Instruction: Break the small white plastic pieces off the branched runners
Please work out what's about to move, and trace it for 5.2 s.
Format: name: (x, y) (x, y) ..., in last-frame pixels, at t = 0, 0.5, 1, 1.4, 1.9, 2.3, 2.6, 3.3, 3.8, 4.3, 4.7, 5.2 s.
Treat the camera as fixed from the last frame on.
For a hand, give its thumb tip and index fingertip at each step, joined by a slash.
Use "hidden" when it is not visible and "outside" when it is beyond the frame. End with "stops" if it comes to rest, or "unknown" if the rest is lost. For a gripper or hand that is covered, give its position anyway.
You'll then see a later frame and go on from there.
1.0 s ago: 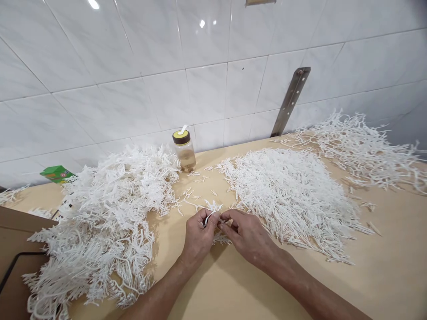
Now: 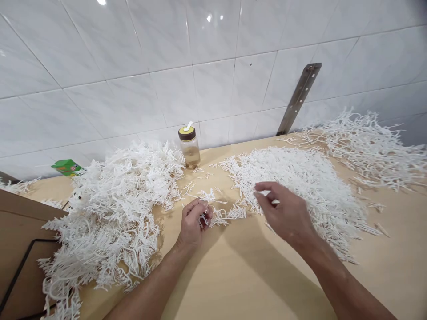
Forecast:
white branched plastic runner: (219, 214) (217, 222) (224, 216) (226, 215) (226, 217) (230, 221) (228, 222) (231, 217) (232, 220) (231, 217) (230, 212) (230, 217)
left hand: (206, 205)/(205, 214) (198, 192)/(207, 221) (224, 216)/(231, 208) (226, 208)/(223, 207) (234, 217)/(232, 218) (224, 203)/(218, 216) (224, 204)/(222, 215) (223, 205)/(213, 209) (221, 204)/(215, 208) (224, 210)/(220, 213) (222, 206)/(217, 213) (227, 207)/(218, 210)
right hand: (255, 195)/(254, 189) (227, 224)/(228, 230) (234, 212)/(235, 222) (236, 209)/(237, 219) (234, 208)/(235, 216) (235, 207)/(234, 207) (230, 212)/(227, 213) (233, 206)/(234, 214) (232, 208)/(233, 214) (235, 207)/(235, 212) (235, 205)/(236, 212) (231, 207)/(233, 216)

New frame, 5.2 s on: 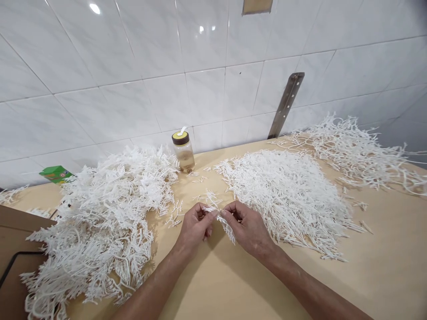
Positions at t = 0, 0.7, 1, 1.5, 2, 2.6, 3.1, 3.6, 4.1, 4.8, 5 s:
white branched plastic runner: (222, 220) (221, 220) (219, 220) (217, 221) (221, 223) (219, 224) (220, 228) (222, 226) (219, 229) (214, 217) (214, 217)
left hand: (219, 211)/(211, 214) (220, 214)/(216, 216) (218, 212)/(213, 218) (215, 210)/(209, 222) (220, 213)/(211, 224) (219, 219)/(214, 226) (223, 217)/(214, 228) (223, 213)/(212, 225) (222, 214)/(213, 217) (219, 215)/(212, 222) (215, 214)/(208, 222)
right hand: (224, 210)/(226, 219) (223, 213)/(223, 218) (222, 214)/(220, 219) (223, 216)/(221, 221) (252, 195)/(251, 194) (226, 218)/(220, 219) (229, 223)/(227, 228) (238, 207)/(235, 208) (223, 220)/(223, 225) (224, 225)/(225, 231) (223, 230)/(224, 235)

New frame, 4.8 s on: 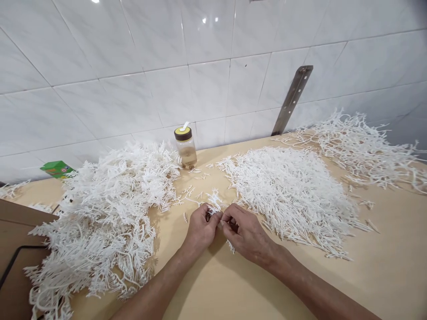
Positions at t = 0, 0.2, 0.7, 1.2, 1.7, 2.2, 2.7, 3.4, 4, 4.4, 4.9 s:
white branched plastic runner: (218, 213) (217, 213) (225, 222) (220, 214) (222, 221) (225, 217) (220, 218) (221, 214) (221, 213) (220, 215) (218, 215)
left hand: (222, 212)/(215, 219) (218, 211)/(211, 219) (224, 214)/(215, 210) (229, 223)/(223, 204) (219, 210)/(213, 204) (230, 215)/(225, 213) (223, 208)/(214, 207) (220, 209)/(217, 207) (225, 211)/(218, 206) (227, 210)/(220, 211) (222, 205)/(219, 217)
right hand: (227, 221)/(229, 228) (226, 227)/(228, 231) (247, 199)/(246, 197) (227, 217)/(224, 220) (229, 208)/(232, 218) (229, 209)/(235, 217) (229, 212)/(233, 218) (234, 210)/(231, 211) (233, 211)/(231, 212) stops

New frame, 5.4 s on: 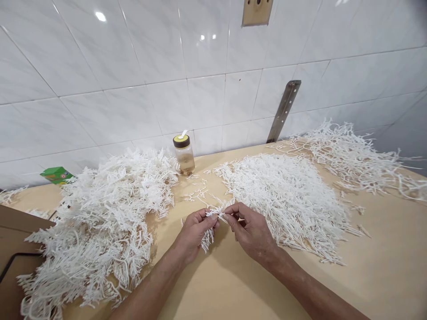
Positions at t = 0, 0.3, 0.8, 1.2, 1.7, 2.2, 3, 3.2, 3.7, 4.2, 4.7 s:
white branched plastic runner: (213, 219) (213, 219) (215, 215) (216, 213) (218, 214) (218, 215) (216, 216) (215, 217) (224, 214) (220, 212) (219, 212)
right hand: (226, 215)/(226, 217) (225, 217)/(224, 219) (225, 218)/(225, 221) (226, 217)/(222, 221) (239, 209)/(237, 212) (236, 214)/(231, 213) (226, 216)/(224, 219) (228, 218)/(225, 220) (253, 198)/(255, 199) (239, 209)/(238, 201) (229, 218)/(225, 220)

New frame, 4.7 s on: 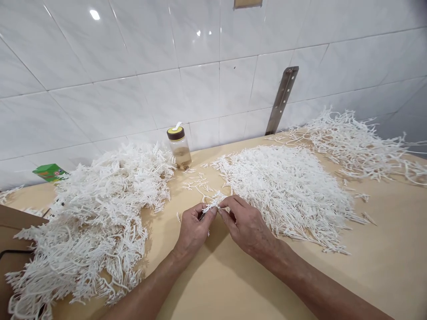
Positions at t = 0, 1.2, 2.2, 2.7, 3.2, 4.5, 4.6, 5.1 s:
left hand: (218, 207)/(213, 219) (219, 209)/(217, 216) (211, 204)/(208, 203) (202, 197)/(199, 199) (207, 200)/(206, 200) (207, 207)/(209, 200) (208, 208)/(211, 201) (215, 205)/(213, 203)
right hand: (224, 209)/(221, 211) (245, 193)/(248, 200) (229, 213)/(229, 216) (230, 198)/(231, 203) (251, 186)/(248, 183) (223, 201)/(229, 206) (223, 201)/(229, 207) (218, 210)/(222, 212)

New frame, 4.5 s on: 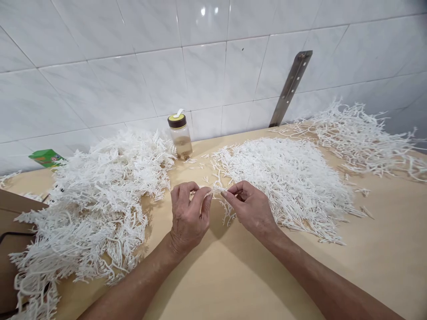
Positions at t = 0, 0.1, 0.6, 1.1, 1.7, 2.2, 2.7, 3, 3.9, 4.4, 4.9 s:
white branched plastic runner: (219, 192) (219, 194) (213, 193) (212, 194) (214, 196) (215, 200) (219, 202) (218, 202) (225, 213) (225, 212) (233, 210)
left hand: (208, 196)/(209, 190) (209, 197)/(211, 191) (215, 194)/(213, 192) (214, 194)/(209, 193) (216, 199)/(212, 201) (216, 203)/(215, 205) (221, 204)/(219, 205) (218, 205)/(219, 207) (221, 211)/(220, 217) (223, 211)/(218, 218) (228, 209)/(223, 212)
right hand: (223, 191)/(229, 196) (223, 191)/(229, 196) (218, 199)/(222, 201) (216, 203)/(217, 204) (221, 197)/(216, 194) (220, 201)/(216, 201) (220, 201)/(222, 205) (218, 200)/(220, 205) (224, 205)/(224, 211) (227, 204)/(223, 211) (256, 176)/(256, 177)

